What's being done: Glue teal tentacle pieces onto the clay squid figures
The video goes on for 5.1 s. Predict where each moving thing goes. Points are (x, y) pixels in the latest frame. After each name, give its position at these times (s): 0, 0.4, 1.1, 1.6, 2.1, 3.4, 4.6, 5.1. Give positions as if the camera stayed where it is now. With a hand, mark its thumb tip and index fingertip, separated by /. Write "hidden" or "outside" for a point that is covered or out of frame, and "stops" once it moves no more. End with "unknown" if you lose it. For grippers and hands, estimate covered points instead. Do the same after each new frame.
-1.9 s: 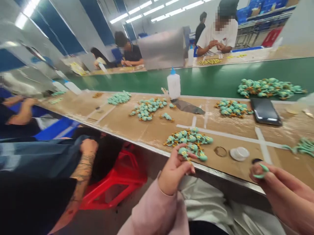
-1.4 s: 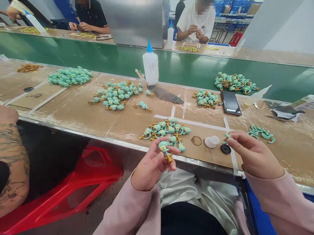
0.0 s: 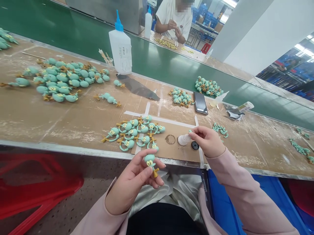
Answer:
teal clay squid figure: (151, 162) (152, 163) (153, 163) (157, 162) (173, 172) (188, 178) (209, 206) (203, 203)
curved teal tentacle piece: (190, 132) (194, 133) (192, 139) (200, 141) (190, 174) (193, 179) (215, 226) (209, 220)
left hand: (154, 165)/(156, 152) (152, 163)/(157, 153) (154, 165)/(159, 154) (158, 165)/(159, 154) (177, 181)/(173, 159) (188, 197)/(189, 160) (208, 227)/(213, 199) (200, 223)/(207, 200)
right hand: (189, 134)/(191, 137) (194, 135)/(195, 139) (191, 140)/(197, 145) (201, 145)/(203, 148) (191, 174)/(187, 177) (198, 184)/(196, 189) (224, 228)/(212, 202) (216, 218)/(209, 199)

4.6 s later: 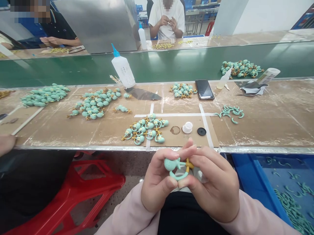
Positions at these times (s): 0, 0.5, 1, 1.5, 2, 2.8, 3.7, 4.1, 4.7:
teal clay squid figure: (174, 164) (173, 165) (172, 161) (171, 153) (132, 109) (138, 116) stops
curved teal tentacle piece: (179, 178) (177, 176) (176, 170) (174, 160) hidden hidden hidden hidden hidden
teal clay squid figure: (125, 110) (125, 110) (125, 110) (125, 110) (124, 110) (121, 110) (106, 118) (108, 125) (154, 136)
curved teal tentacle piece: (234, 121) (234, 121) (234, 121) (234, 121) (234, 121) (232, 122) (234, 121) (238, 121) (196, 141)
left hand: (175, 179)/(177, 160) (172, 178)/(175, 162) (171, 173)/(174, 158) (169, 162)/(172, 149) (139, 115)/(137, 108) (117, 113)/(120, 106) (110, 120)/(110, 117) (108, 131)/(107, 121) (149, 135)/(154, 135)
right hand: (183, 177)/(184, 165) (181, 173)/(185, 165) (179, 168)/(183, 162) (176, 157)/(178, 151) (205, 137)/(203, 132) (229, 123)/(236, 117) (232, 124)/(234, 123) (233, 120)/(236, 121) (202, 140)/(199, 141)

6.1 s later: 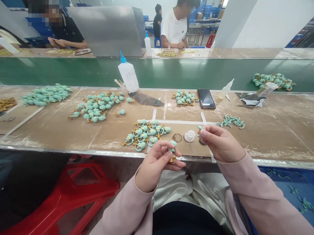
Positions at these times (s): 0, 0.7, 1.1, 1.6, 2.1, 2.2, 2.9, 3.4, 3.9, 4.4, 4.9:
teal clay squid figure: (172, 148) (168, 154) (168, 154) (168, 153) (169, 154) (169, 154) (168, 152) (172, 154) (175, 155) stops
curved teal tentacle piece: (200, 129) (194, 126) (193, 127) (197, 126) (195, 133) (195, 133) (199, 133) (185, 152) (184, 156) (179, 163) (181, 167)
left hand: (174, 151)/(173, 148) (168, 153)/(170, 147) (169, 152)/(169, 149) (169, 151)/(169, 148) (169, 153)/(169, 149) (168, 153)/(169, 150) (166, 152)/(169, 147) (177, 160)/(172, 146) (180, 161)/(177, 146) (182, 166)/(182, 151) (178, 168)/(178, 150)
right hand: (198, 133)/(200, 137) (191, 128)/(196, 132) (189, 128)/(195, 132) (194, 127)/(197, 131) (192, 135)/(199, 139) (192, 136)/(199, 139) (196, 137)/(202, 141) (185, 153)/(183, 156) (186, 160)/(185, 165) (186, 167)/(180, 170) (182, 167)/(184, 158)

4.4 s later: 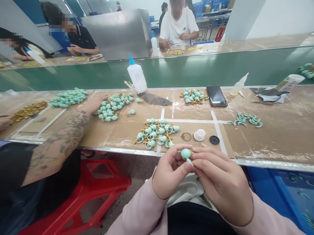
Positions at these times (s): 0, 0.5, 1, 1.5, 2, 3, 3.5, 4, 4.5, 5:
teal clay squid figure: (186, 155) (185, 155) (186, 160) (184, 159) (180, 152) (180, 156) (154, 137) (137, 125) stops
curved teal tentacle piece: (189, 161) (191, 166) (192, 172) (190, 171) (184, 164) (185, 166) (158, 144) (136, 129) stops
teal clay squid figure: (132, 112) (132, 112) (132, 112) (132, 112) (132, 112) (132, 112) (132, 112) (132, 111) (132, 103) (142, 130)
curved teal tentacle piece: hidden hidden hidden hidden hidden hidden hidden hidden (245, 122) (239, 128)
left hand: (192, 164)/(192, 149) (188, 166)/(188, 148) (189, 173)/(189, 154) (187, 171)/(188, 155) (177, 163)/(182, 146) (180, 168)/(184, 152) (152, 142)/(151, 128) (132, 119)/(131, 112) (133, 105)/(132, 105) (142, 128)/(148, 127)
right hand: (196, 165)/(190, 168) (192, 166)/(194, 156) (193, 171)/(196, 163) (191, 168)/(194, 162) (187, 162)/(188, 161) (186, 164)/(188, 158) (191, 158)/(191, 149) (229, 144)/(227, 142) (247, 124)/(246, 124) (241, 128)/(238, 125)

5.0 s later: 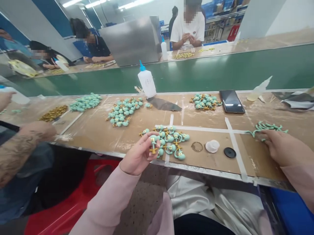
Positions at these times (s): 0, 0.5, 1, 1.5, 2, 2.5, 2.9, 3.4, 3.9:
teal clay squid figure: (154, 142) (166, 156) (187, 167) (183, 167) (183, 167) (183, 167) (183, 168) (180, 166) (188, 167)
curved teal tentacle piece: (262, 139) (272, 141) (225, 133) (219, 134) (217, 135) (221, 133) (220, 141) (220, 141) (228, 146)
left hand: (154, 138)/(159, 136) (165, 155)/(171, 148) (185, 170)/(188, 159) (185, 169)/(187, 160) (185, 169)/(188, 159) (186, 170)/(188, 161) (185, 170)/(188, 163) (183, 166)/(187, 160) (194, 174)/(192, 157)
right hand: (265, 139)/(262, 135) (265, 144)/(270, 144) (222, 136)/(227, 141) (216, 137)/(223, 141) (215, 137)/(222, 142) (219, 136)/(223, 140) (218, 143)/(229, 150) (218, 144)/(228, 149) (227, 149)/(225, 152)

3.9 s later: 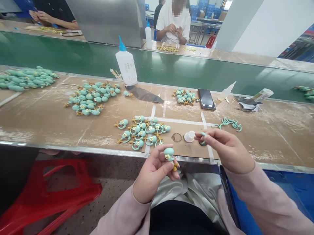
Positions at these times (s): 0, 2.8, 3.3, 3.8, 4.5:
teal clay squid figure: (169, 155) hidden hidden (209, 166) (209, 179)
curved teal tentacle piece: (203, 135) hidden hidden (216, 179) (216, 193)

